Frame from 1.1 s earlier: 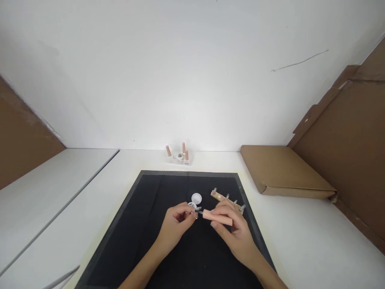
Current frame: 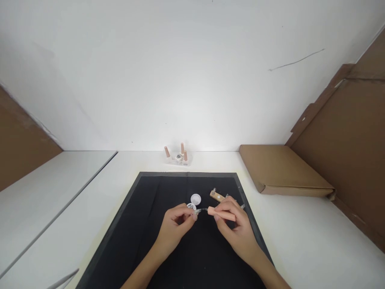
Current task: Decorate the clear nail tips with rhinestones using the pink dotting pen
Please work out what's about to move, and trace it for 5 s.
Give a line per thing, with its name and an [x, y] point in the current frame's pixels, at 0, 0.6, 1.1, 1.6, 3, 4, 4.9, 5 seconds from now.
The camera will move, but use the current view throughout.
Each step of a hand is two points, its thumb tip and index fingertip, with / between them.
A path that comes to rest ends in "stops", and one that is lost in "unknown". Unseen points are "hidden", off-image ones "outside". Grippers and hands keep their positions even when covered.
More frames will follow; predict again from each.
pink-handled brush pen: [219, 214] [209, 213] [205, 221] [206, 221] [208, 214] [206, 213] [212, 207] [213, 207]
clear nail tip on small stand: [197, 212] [188, 200] [185, 198] [188, 201] [190, 204] [190, 205] [187, 199] [188, 200]
left hand: [197, 214]/[197, 221] [190, 204]/[190, 206] [190, 200]/[189, 202] [193, 203]/[194, 207] [195, 205]/[196, 210] [195, 206]/[196, 210] [190, 202]/[191, 204] [189, 203]/[190, 205]
right hand: [216, 213]/[215, 218] [207, 216]/[200, 214] [204, 223]/[194, 224] [205, 223]/[197, 224] [206, 211]/[201, 217] [204, 210]/[199, 211] [215, 205]/[208, 204] [217, 207]/[210, 205]

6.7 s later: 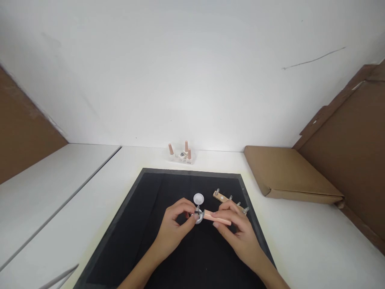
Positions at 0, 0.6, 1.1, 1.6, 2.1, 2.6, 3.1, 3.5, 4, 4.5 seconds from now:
pink-handled brush pen: [215, 218] [221, 213] [220, 213] [208, 222] [208, 223] [221, 208] [221, 218] [225, 216] [225, 219] [226, 221]
clear nail tip on small stand: [197, 210] [197, 211] [194, 205] [192, 205] [192, 206] [196, 208] [201, 212] [201, 214] [205, 220] [211, 230]
left hand: [198, 214]/[199, 219] [196, 214]/[199, 218] [194, 208]/[195, 212] [195, 205]/[195, 212] [196, 205]/[195, 212] [197, 209]/[197, 214] [200, 215]/[202, 221] [200, 215]/[202, 220] [201, 220]/[206, 223] [205, 228]/[210, 228]
right hand: [215, 221]/[209, 216] [221, 217]/[221, 208] [219, 216]/[214, 212] [210, 223]/[201, 218] [210, 225]/[200, 223] [221, 212]/[218, 207] [219, 217]/[217, 223] [222, 214]/[221, 211] [221, 211]/[221, 218] [221, 210]/[224, 228]

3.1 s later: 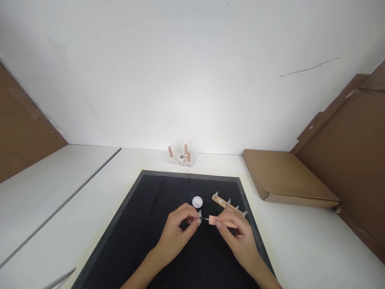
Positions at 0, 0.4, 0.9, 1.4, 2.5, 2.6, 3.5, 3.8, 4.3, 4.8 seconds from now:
clear nail tip on small stand: [200, 215] [200, 217] [204, 223] [210, 233] [199, 220] [199, 221] [202, 223] [202, 222] [203, 225] [204, 229]
left hand: [199, 218]/[201, 224] [199, 218]/[201, 223] [199, 223]/[205, 226] [203, 231]/[209, 232] [200, 220]/[201, 227] [200, 220]/[201, 227] [199, 224]/[204, 229] [199, 223]/[204, 229] [200, 224]/[205, 230] [201, 226]/[207, 230]
right hand: [218, 220]/[215, 226] [220, 217]/[220, 215] [220, 214]/[220, 221] [219, 213]/[222, 231] [218, 222]/[215, 217] [217, 225]/[213, 222] [215, 227]/[216, 231] [220, 223]/[220, 226] stops

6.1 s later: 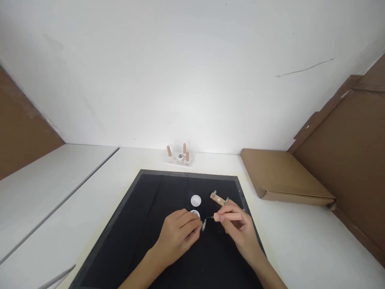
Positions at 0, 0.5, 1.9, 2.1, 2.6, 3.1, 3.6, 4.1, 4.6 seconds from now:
right hand: [220, 213]/[219, 226] [218, 211]/[213, 217] [218, 216]/[212, 216] [219, 220]/[213, 229] [223, 214]/[216, 219] [220, 214]/[214, 220] [218, 217]/[215, 226] [218, 219]/[214, 228] [218, 221]/[211, 227]

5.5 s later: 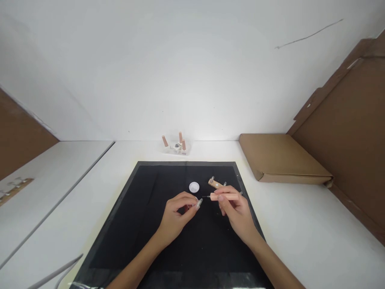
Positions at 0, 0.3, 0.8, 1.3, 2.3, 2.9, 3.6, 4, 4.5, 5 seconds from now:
pink-handled brush pen: [222, 197] [218, 201] [218, 203] [222, 193] [216, 201] [217, 203] [218, 203] [221, 199] [221, 196] [217, 201]
right hand: [220, 195]/[212, 201] [215, 201]/[208, 206] [216, 201]/[210, 210] [220, 191]/[216, 197] [213, 200]/[210, 211] [212, 200]/[212, 213] [214, 199]/[214, 213] [218, 196]/[216, 208] [217, 193]/[214, 201] [214, 201]/[208, 207]

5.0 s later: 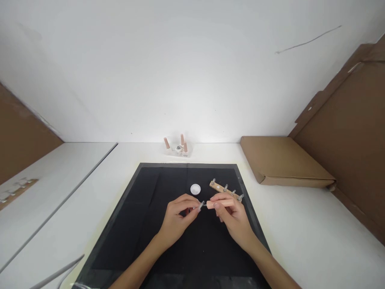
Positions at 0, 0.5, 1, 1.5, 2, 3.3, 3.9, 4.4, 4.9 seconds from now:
pink-handled brush pen: [218, 203] [222, 201] [223, 197] [225, 199] [218, 204] [224, 210] [239, 190] [233, 185] [240, 187]
clear nail tip on small stand: [201, 206] [201, 206] [201, 206] [203, 208] [196, 207] [205, 205] [224, 186] [219, 182] [225, 186]
left hand: [199, 207]/[203, 209] [199, 207]/[202, 210] [199, 208]/[201, 211] [199, 208]/[203, 212] [193, 208]/[198, 209] [205, 220]/[209, 203] [199, 212]/[200, 191] [200, 209]/[201, 198] [223, 192]/[224, 191]
right hand: [215, 203]/[209, 209] [220, 199]/[215, 208] [221, 195]/[217, 202] [222, 195]/[217, 202] [205, 207]/[207, 203] [207, 209]/[213, 203] [224, 189]/[231, 182] [221, 187]/[222, 181] [228, 189]/[229, 188]

